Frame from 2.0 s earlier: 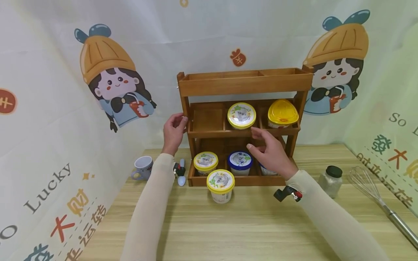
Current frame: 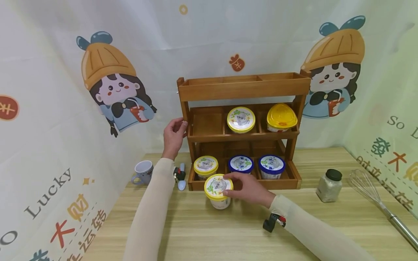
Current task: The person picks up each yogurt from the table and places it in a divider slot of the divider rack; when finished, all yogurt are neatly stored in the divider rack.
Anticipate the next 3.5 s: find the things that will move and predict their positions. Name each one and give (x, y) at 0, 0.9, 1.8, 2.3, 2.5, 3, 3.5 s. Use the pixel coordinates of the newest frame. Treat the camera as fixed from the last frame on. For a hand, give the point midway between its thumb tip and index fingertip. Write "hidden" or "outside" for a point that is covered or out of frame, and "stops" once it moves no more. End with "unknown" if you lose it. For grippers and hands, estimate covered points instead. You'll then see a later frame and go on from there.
yogurt cup with round yellow-rimmed lid: (219, 191) (218, 168) (212, 135) (207, 123) (206, 120) stops
right hand: (217, 181) (218, 160) (213, 131) (208, 122) (205, 121) (202, 124) (204, 125)

